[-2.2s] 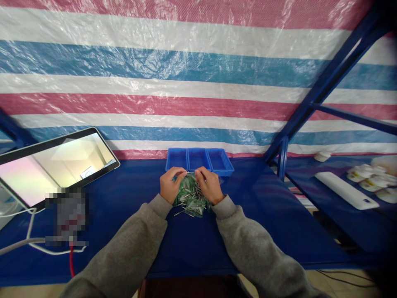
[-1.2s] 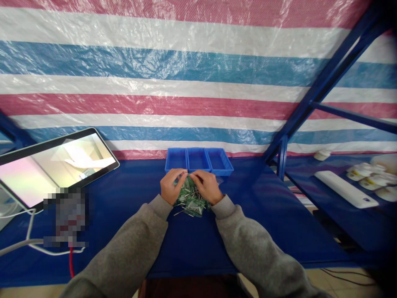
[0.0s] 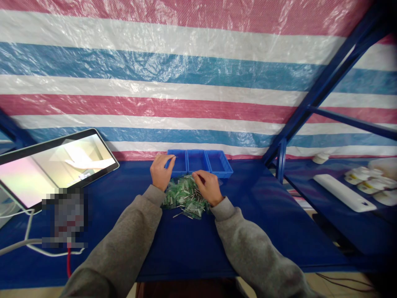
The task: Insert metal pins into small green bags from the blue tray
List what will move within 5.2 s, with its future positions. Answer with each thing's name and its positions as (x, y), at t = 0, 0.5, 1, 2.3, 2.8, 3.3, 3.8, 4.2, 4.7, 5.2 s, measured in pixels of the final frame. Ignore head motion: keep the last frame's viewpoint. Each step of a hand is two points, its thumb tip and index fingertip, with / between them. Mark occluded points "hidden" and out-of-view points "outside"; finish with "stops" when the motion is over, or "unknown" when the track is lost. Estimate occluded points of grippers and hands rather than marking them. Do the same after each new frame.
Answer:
left hand: (175, 160)/(176, 157) (182, 167)/(180, 164) (184, 181)/(177, 182) (186, 178)/(187, 176) stops

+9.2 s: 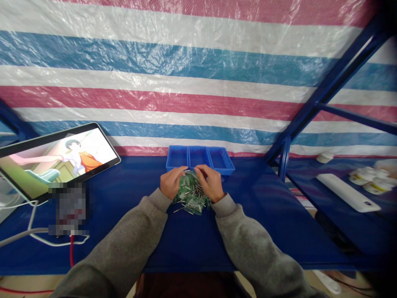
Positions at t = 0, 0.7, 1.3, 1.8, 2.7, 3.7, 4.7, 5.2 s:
left hand: (181, 174)/(187, 169) (186, 175)/(188, 169) (185, 175)/(189, 171) (186, 172)/(186, 173) (187, 175)/(191, 167) (184, 172)/(190, 167) (186, 174)/(188, 171) (185, 174)/(183, 180)

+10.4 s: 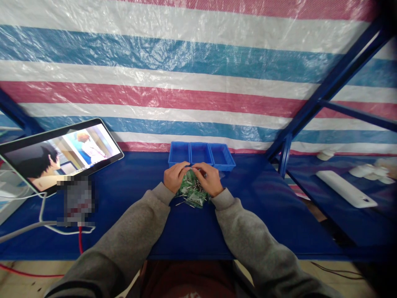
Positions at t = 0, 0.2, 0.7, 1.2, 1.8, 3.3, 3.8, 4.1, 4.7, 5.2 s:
thin metal pin: (190, 167) (192, 167) (192, 164) (193, 166) (187, 168) (193, 164) (191, 166) (191, 166) (184, 156) (179, 149)
left hand: (189, 170)/(190, 165) (189, 170)/(191, 165) (187, 165)/(186, 166) (188, 169)/(190, 164) (189, 170)/(188, 164) (186, 167)/(190, 167) (186, 167)/(190, 166) (188, 167)/(189, 166) (183, 149)/(182, 142) (190, 172)/(184, 171)

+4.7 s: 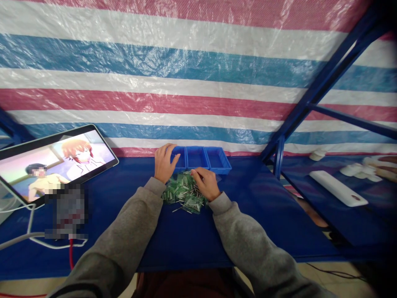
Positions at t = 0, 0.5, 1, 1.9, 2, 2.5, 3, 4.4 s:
thin metal pin: (180, 161) (175, 154) stops
small green bag: hidden hidden hidden hidden hidden hidden (180, 179) (185, 170)
left hand: (179, 154)/(177, 147) (186, 177)/(181, 176) (186, 181)/(182, 179) (184, 183)/(182, 179) (183, 185)/(181, 181) (182, 184)/(181, 183) (181, 180)/(180, 181) (181, 167)/(181, 166)

